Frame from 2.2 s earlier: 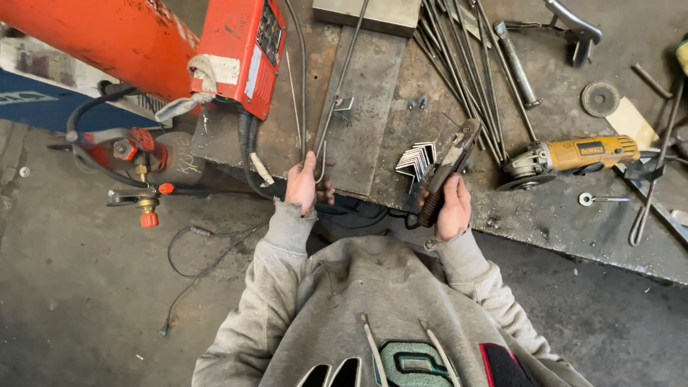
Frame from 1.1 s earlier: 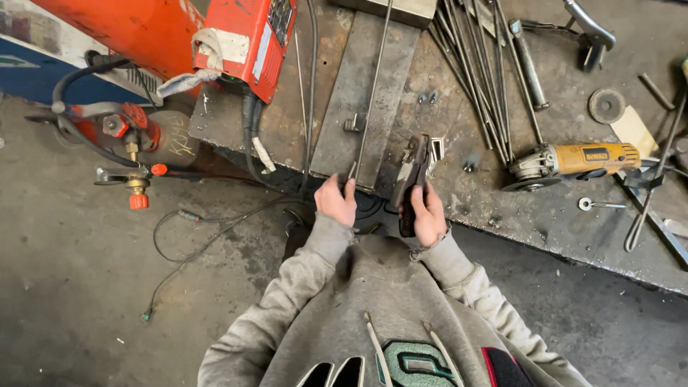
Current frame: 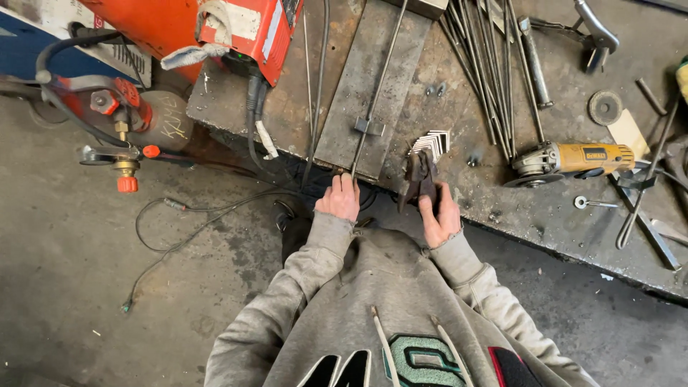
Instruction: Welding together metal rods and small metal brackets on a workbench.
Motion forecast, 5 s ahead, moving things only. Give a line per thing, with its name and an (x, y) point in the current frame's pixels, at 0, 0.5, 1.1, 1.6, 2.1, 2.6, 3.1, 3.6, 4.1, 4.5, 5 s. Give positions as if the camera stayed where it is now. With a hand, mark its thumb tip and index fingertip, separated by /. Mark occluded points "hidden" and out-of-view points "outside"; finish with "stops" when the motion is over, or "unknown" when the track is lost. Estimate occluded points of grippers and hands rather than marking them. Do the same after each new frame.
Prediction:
looped metal rod with small bracket attached: (377, 88) (382, 90) (382, 91) (385, 96) (388, 95) (386, 97) (388, 100) (387, 101) (379, 103) (380, 101) (381, 112)
welding electrode holder: (424, 181) (470, 183) (485, 186) (482, 187) (476, 190) (444, 197) (452, 196) (441, 199) (410, 190) (413, 187) (420, 185)
left hand: (355, 181)/(347, 184) (356, 183)/(346, 183) (358, 183)/(345, 179) (362, 187)/(349, 186) (364, 188)/(350, 188) (365, 195)/(349, 188) (372, 207)/(352, 198) (366, 191)/(358, 190) (358, 186)/(356, 190) (358, 189)/(356, 194) (366, 192)/(374, 210)
right hand: (423, 196)/(429, 186) (468, 195)/(474, 185) (479, 202)/(496, 194) (477, 200)/(493, 191) (470, 207)/(487, 196) (445, 214)/(458, 197) (451, 213)/(459, 198) (444, 216)/(451, 202) (417, 206)/(421, 193) (418, 204)/(424, 190) (427, 201)/(432, 187)

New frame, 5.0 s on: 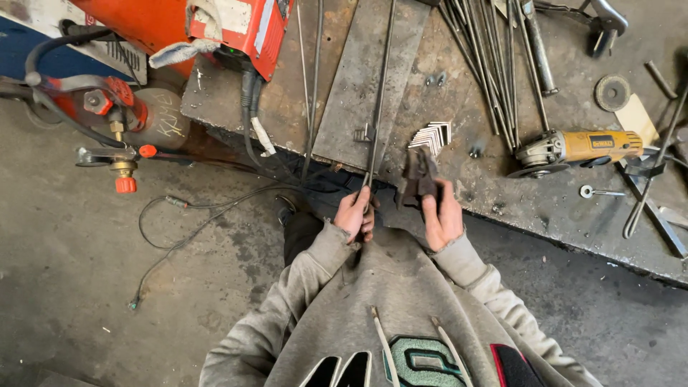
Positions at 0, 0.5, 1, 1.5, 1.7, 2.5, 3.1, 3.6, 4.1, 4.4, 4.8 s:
looped metal rod with small bracket attached: (380, 105) (383, 104) (383, 105) (385, 106) (385, 105) (387, 109) (386, 91) (384, 94) (383, 98) (381, 100) (381, 107)
welding electrode holder: (420, 178) (407, 177) (394, 183) (388, 182) (387, 181) (388, 182) (395, 179) (386, 176) (396, 174) (402, 173) (411, 186)
left hand: (365, 187)/(374, 205) (365, 189)/(370, 210) (353, 187)/(357, 205) (356, 191)/(351, 193) (355, 191)/(349, 192) (356, 193)/(352, 200) (354, 191)/(355, 195) (347, 187)/(348, 193) (348, 190)/(351, 194) (350, 188)/(346, 190) (351, 188)/(345, 188)
right hand: (428, 195)/(432, 180) (416, 192)/(421, 178) (400, 196)/(406, 180) (397, 195)/(403, 179) (396, 193)/(402, 180) (398, 193)/(403, 181) (395, 194)/(401, 182) (388, 186)/(397, 174) (396, 193)/(400, 184) (407, 190)/(409, 177) (419, 191)/(415, 177)

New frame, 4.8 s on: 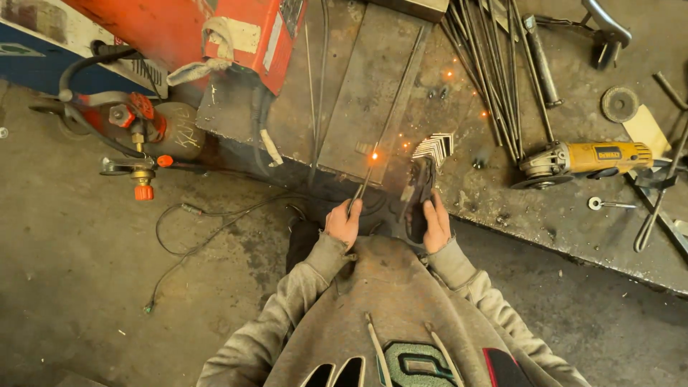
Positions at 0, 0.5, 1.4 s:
welding electrode holder: (419, 198) (437, 202) (465, 209)
left hand: (359, 201)/(354, 201) (357, 199)/(358, 218) (354, 196)/(353, 211)
right hand: (427, 203)/(423, 189) (450, 204)/(431, 197) (490, 227)/(447, 206)

